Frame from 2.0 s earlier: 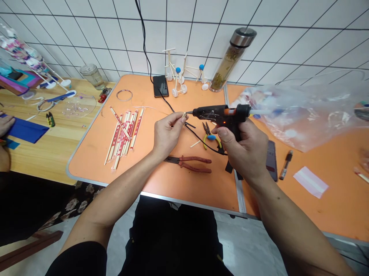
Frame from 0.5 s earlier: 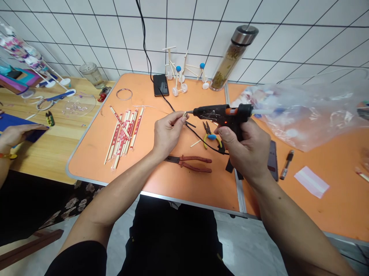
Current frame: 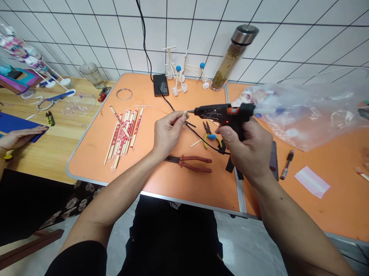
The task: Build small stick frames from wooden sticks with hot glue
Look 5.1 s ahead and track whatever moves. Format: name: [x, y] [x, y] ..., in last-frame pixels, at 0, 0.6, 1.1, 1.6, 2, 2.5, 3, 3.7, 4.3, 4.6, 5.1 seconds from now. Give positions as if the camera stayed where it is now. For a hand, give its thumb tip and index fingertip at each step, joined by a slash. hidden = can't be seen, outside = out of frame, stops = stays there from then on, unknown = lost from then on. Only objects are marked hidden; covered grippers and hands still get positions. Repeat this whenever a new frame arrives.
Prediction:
black hot glue gun: [228, 115] [229, 114] [230, 114] [230, 112] [241, 101] [236, 110] [235, 114] stops
small wooden stick frame: [185, 117] [185, 116] [185, 116] [185, 115] [183, 114] [184, 116] [184, 117] [185, 119] [184, 121] [188, 127] [188, 132]
short wooden stick: [196, 143] [196, 143] [196, 143] [196, 143] [196, 143] [196, 143] [196, 143] [197, 121] [194, 118] [199, 113] [195, 117]
left hand: [188, 115]/[189, 117] [188, 115]/[189, 117] [188, 115]/[190, 116] [188, 113]/[189, 115] [189, 113]/[188, 115] [190, 114]/[187, 116] [191, 114]/[188, 117] [192, 116]/[190, 118] [193, 115]/[188, 119] [197, 121]/[191, 124] [194, 129]/[189, 122]
right hand: [220, 127]/[218, 126] [221, 126]/[219, 126] [221, 126]/[220, 126] [222, 124]/[221, 124] [237, 106]/[242, 112] [237, 112]/[237, 114] [220, 129]/[214, 126] [202, 128]/[201, 129] [195, 123]/[193, 122] [200, 118]/[201, 115] [197, 120]/[198, 119]

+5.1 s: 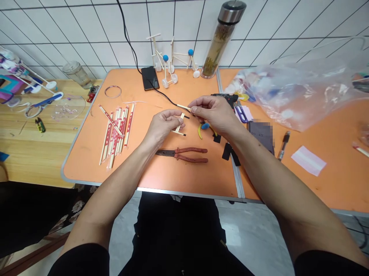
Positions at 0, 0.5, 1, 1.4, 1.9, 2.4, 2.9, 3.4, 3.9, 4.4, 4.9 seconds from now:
left hand: [186, 120]/[181, 114] [184, 120]/[182, 106] [184, 118]/[180, 107] [185, 118]/[179, 107] [185, 118]/[182, 110] stops
right hand: [188, 111]/[189, 109] [187, 111]/[190, 110] [186, 107]/[189, 108] [186, 109]/[188, 107] [186, 112]/[186, 110] [187, 113]/[186, 111] [187, 113]/[186, 112] [185, 114]/[186, 113] [185, 114]/[186, 113] [189, 100]/[189, 112] [185, 113]/[185, 113]

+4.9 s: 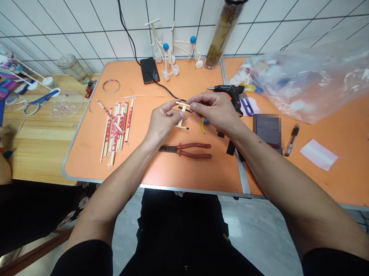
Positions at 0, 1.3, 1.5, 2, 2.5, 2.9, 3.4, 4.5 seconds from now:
left hand: [187, 114]/[184, 102] [187, 115]/[183, 99] [187, 114]/[184, 100] [190, 116]/[185, 109] [193, 113]/[185, 115] stops

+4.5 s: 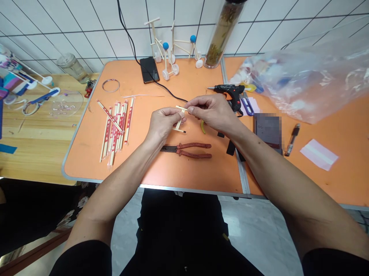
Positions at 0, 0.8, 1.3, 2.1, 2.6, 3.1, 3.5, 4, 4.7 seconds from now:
small wooden stick frame: [180, 120] [181, 119] [182, 119] [182, 122] [181, 123] [182, 117] [177, 113] [175, 104] [186, 104]
short wooden stick: [183, 108] [184, 108] [185, 108] [185, 109] [184, 110] [185, 106] [177, 100] [166, 97] [176, 102]
left hand: [192, 112]/[185, 114] [191, 110]/[184, 113] [189, 111]/[185, 113] [194, 112]/[188, 115] [192, 115]/[187, 117] [190, 109]/[185, 112] [182, 103]/[176, 106] [176, 100]/[170, 104] [181, 101]/[179, 108]
right hand: [187, 109]/[185, 112] [190, 99]/[188, 109] [187, 104]/[186, 106] [187, 109]/[190, 113] [185, 110]/[189, 114] [193, 92]/[194, 105] [184, 108]/[187, 108] [177, 111]/[185, 114] [192, 104]/[197, 108]

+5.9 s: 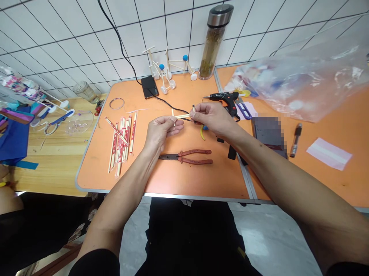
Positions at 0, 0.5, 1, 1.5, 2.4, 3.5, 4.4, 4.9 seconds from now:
left hand: [176, 116]/[177, 120] [177, 114]/[177, 119] [175, 111]/[178, 119] [176, 114]/[177, 120] [179, 114]/[178, 117] [179, 109]/[176, 119] [179, 113]/[177, 120] [171, 103]/[173, 116]

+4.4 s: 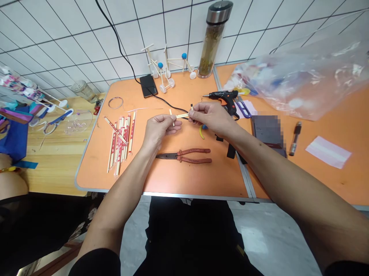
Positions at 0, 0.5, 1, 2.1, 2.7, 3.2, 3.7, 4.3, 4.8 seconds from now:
short wooden stick: [172, 117] [173, 112] [174, 114] [169, 108] [173, 107] [172, 106] [175, 105] stops
left hand: [178, 111]/[176, 119] [170, 102]/[172, 115] [184, 109]/[183, 119] [182, 113]/[185, 116] [182, 115]/[182, 115] [182, 114]/[181, 116] [184, 113]/[180, 117] [185, 114]/[181, 120] [184, 114]/[180, 120]
right hand: [185, 114]/[191, 119] [186, 110]/[193, 116] [188, 117]/[187, 120] [179, 121]/[183, 115] [176, 120]/[184, 112] [178, 121]/[182, 116] [178, 122]/[181, 116] [175, 125]/[181, 116] [176, 125]/[182, 117]

